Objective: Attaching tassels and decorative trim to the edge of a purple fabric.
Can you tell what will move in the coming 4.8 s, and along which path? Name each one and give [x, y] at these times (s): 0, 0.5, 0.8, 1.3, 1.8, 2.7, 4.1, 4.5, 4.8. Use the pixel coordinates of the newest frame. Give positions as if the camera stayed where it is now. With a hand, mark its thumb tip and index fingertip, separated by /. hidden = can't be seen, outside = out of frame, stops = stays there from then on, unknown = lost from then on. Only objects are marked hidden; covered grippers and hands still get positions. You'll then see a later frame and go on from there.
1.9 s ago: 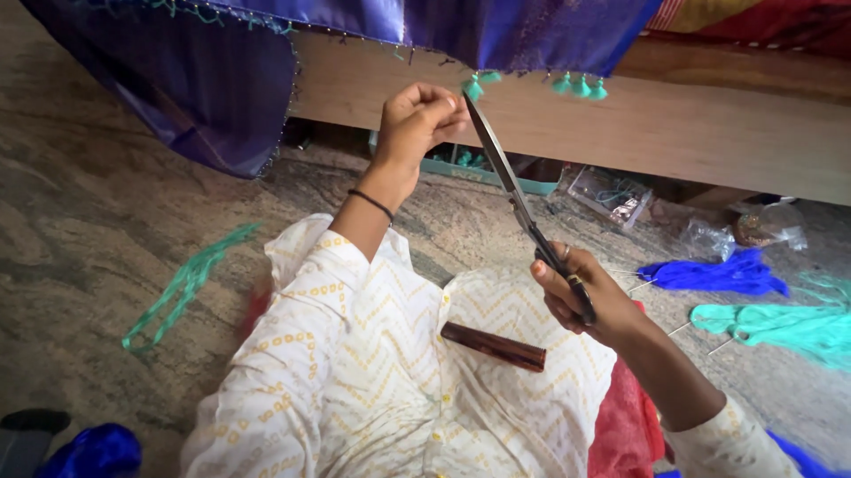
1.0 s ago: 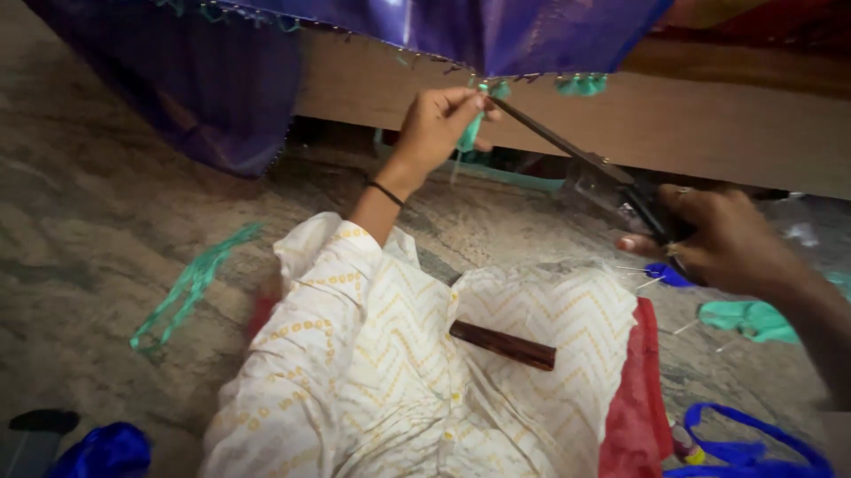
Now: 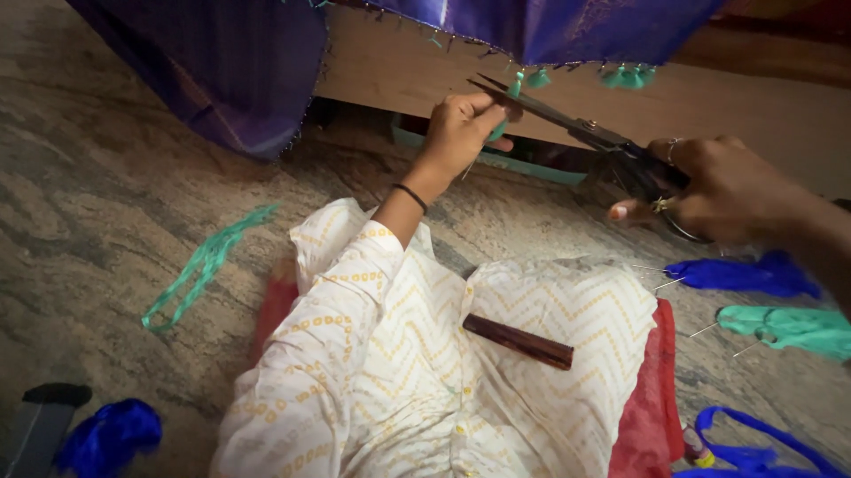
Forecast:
black metal scissors: [609, 141] [606, 144] [602, 152] [521, 413] [490, 417] stops
short green thread tuft with needle: [496, 130] [495, 134] [497, 137] [468, 140] [486, 193] [453, 241] [378, 322] stops
purple fabric with green tassels: [392, 11] [392, 11] [392, 11] [392, 11] [392, 11] [392, 11] outside stops
left hand: [505, 107]/[520, 111] [511, 106]/[519, 119] [503, 110]/[511, 123] [470, 112]/[484, 125] [484, 179]/[495, 182] [442, 115]/[438, 123] [532, 68]/[526, 92] [517, 30]/[546, 53] [516, 97]/[531, 92]
right hand: [611, 219]/[661, 197] [631, 219]/[663, 192] [617, 223]/[651, 198] [553, 449]/[544, 416] [492, 219]/[491, 224] [450, 285]/[444, 291] [705, 57]/[712, 69] [715, 57]/[726, 65] [711, 50]/[717, 60]

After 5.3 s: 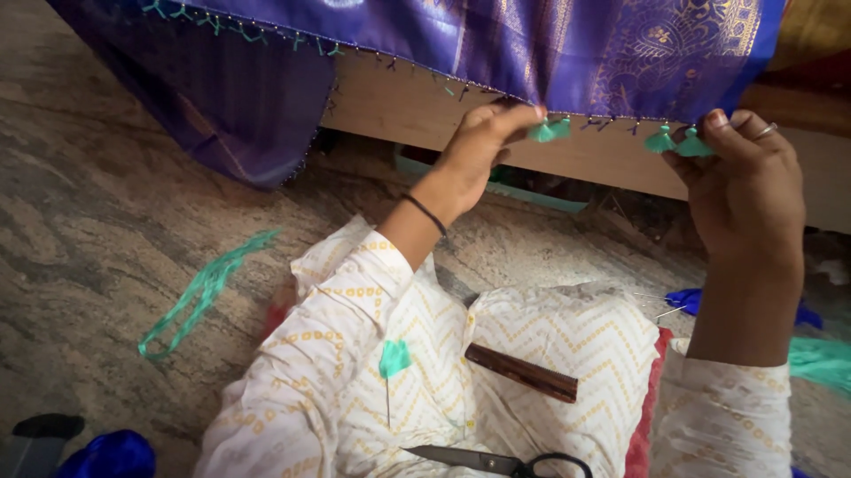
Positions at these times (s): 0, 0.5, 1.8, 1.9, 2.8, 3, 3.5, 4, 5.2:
left hand: [530, 111]/[536, 120] [551, 124]/[517, 137] [655, 134]/[663, 130] [650, 135]/[658, 129] [661, 145]/[667, 147] [664, 143]/[664, 143] [656, 140]/[658, 142] [637, 133]/[660, 136] [633, 116]/[654, 137]
right hand: [716, 113]/[722, 125] [715, 119]/[719, 129] [714, 125]/[740, 113] [713, 127]/[739, 115] [705, 119]/[729, 109] [702, 117]/[728, 107] [688, 115]/[712, 96] [735, 115]/[746, 107] [553, 334]/[563, 319]

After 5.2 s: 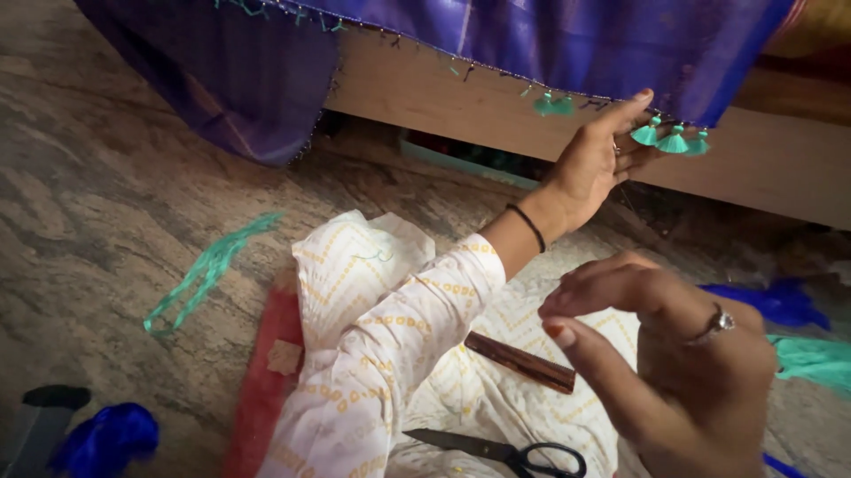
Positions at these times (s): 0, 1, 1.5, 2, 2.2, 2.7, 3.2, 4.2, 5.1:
long green thread bundle with needle: [815, 368] [815, 368] [815, 368] [815, 368] [815, 368] [815, 368] [809, 370] [630, 247] [607, 220]
purple fabric with green tassels: [425, 21] [476, 53] [277, 112] stops
left hand: [642, 101]/[662, 123] [656, 121]/[664, 119] [667, 146]/[658, 115] [588, 151]/[584, 137] [527, 119]/[526, 105] [569, 102]/[573, 100] [560, 108]/[564, 105] [651, 217]/[658, 204] [634, 175]/[627, 180]
right hand: [553, 326]/[565, 310] [706, 356]/[714, 360] [693, 455]/[699, 458] [747, 397]/[753, 404] [746, 371]/[749, 385] [738, 372]/[757, 382] [785, 365]/[786, 368] [709, 177]/[712, 176] [681, 130]/[671, 130]

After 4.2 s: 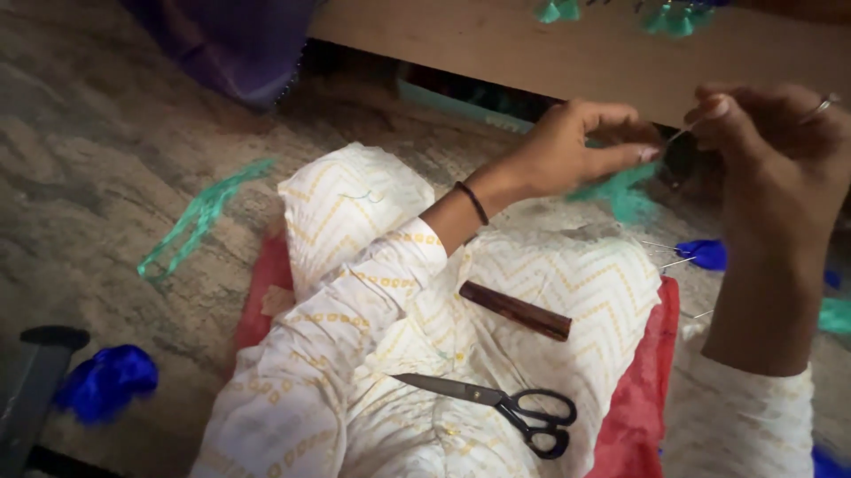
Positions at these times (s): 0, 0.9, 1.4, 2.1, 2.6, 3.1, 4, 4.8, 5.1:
long green thread bundle with needle: [622, 190] [596, 160] [585, 190] [568, 183] [577, 175] [584, 147] [584, 138] [599, 123] [610, 120]
left hand: [648, 157]/[656, 144] [632, 109]/[624, 116] [604, 146]/[607, 139] [611, 134]/[610, 144] [616, 111]/[620, 145] [588, 83]/[607, 107] [570, 66]/[563, 100] [548, 97]/[540, 123] [531, 105]/[523, 131]
right hand: [713, 104]/[716, 103] [685, 47]/[675, 47] [644, 88]/[634, 96] [627, 87]/[619, 92] [653, 55]/[647, 65] [670, 36]/[652, 65] [665, 37]/[644, 59] [678, 28]/[665, 51] [693, 25]/[676, 53]

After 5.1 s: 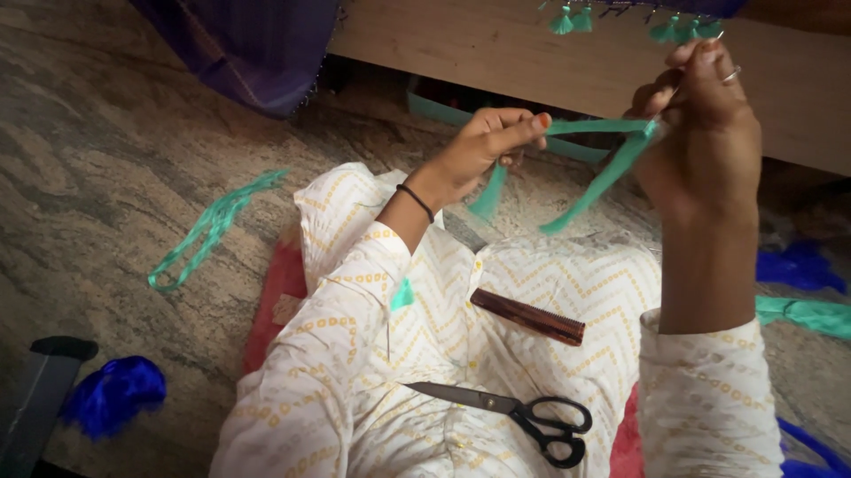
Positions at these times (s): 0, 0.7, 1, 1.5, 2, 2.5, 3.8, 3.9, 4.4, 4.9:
long green thread bundle with needle: [625, 143] [637, 135] [646, 128] [667, 130] [628, 174] [609, 183] [572, 232] [572, 233] [557, 249] [557, 251]
left hand: [542, 123]/[534, 149] [502, 130]/[502, 154] [503, 141]/[499, 161] [503, 176]/[496, 186] [630, 103]/[645, 98] [652, 128]/[653, 119] [567, 128]/[570, 137] [561, 130]/[564, 139] [560, 141]/[565, 151] [548, 150]/[552, 160]
right hand: [708, 46]/[691, 75] [731, 49]/[718, 83] [761, 49]/[738, 87] [813, 63]/[784, 68] [692, 57]/[695, 57] [698, 43]/[691, 56] [529, 259]/[541, 252] [523, 263]/[538, 254] [575, 217]/[566, 214] [574, 227]/[569, 226]

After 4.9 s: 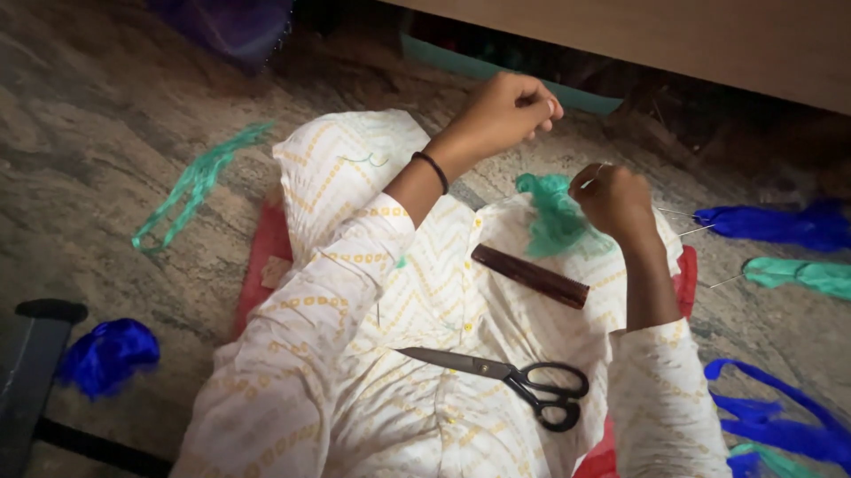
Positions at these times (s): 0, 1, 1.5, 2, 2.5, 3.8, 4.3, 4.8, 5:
brown comb: [531, 276] [531, 276] [531, 276] [531, 276] [534, 284] [655, 220] [694, 217] [586, 251] [696, 220]
long green thread bundle with needle: [558, 216] [569, 202] [596, 185] [607, 141] [757, 135] [635, 248] [624, 246] [622, 247] [613, 243]
left hand: [553, 105]/[557, 116] [543, 126]/[545, 130] [588, 110]/[581, 57] [696, 57]/[704, 49] outside [585, 246]/[588, 253] [560, 242]/[562, 251] [521, 240]/[523, 237] [522, 249]/[524, 243]
right hand: [577, 190]/[572, 190] [526, 214]/[529, 212] [622, 100]/[615, 106] [778, 63]/[804, 52] [543, 291]/[536, 272] [661, 243]/[665, 229] [687, 249]/[687, 237] [618, 287]/[609, 254] [665, 256]/[671, 234]

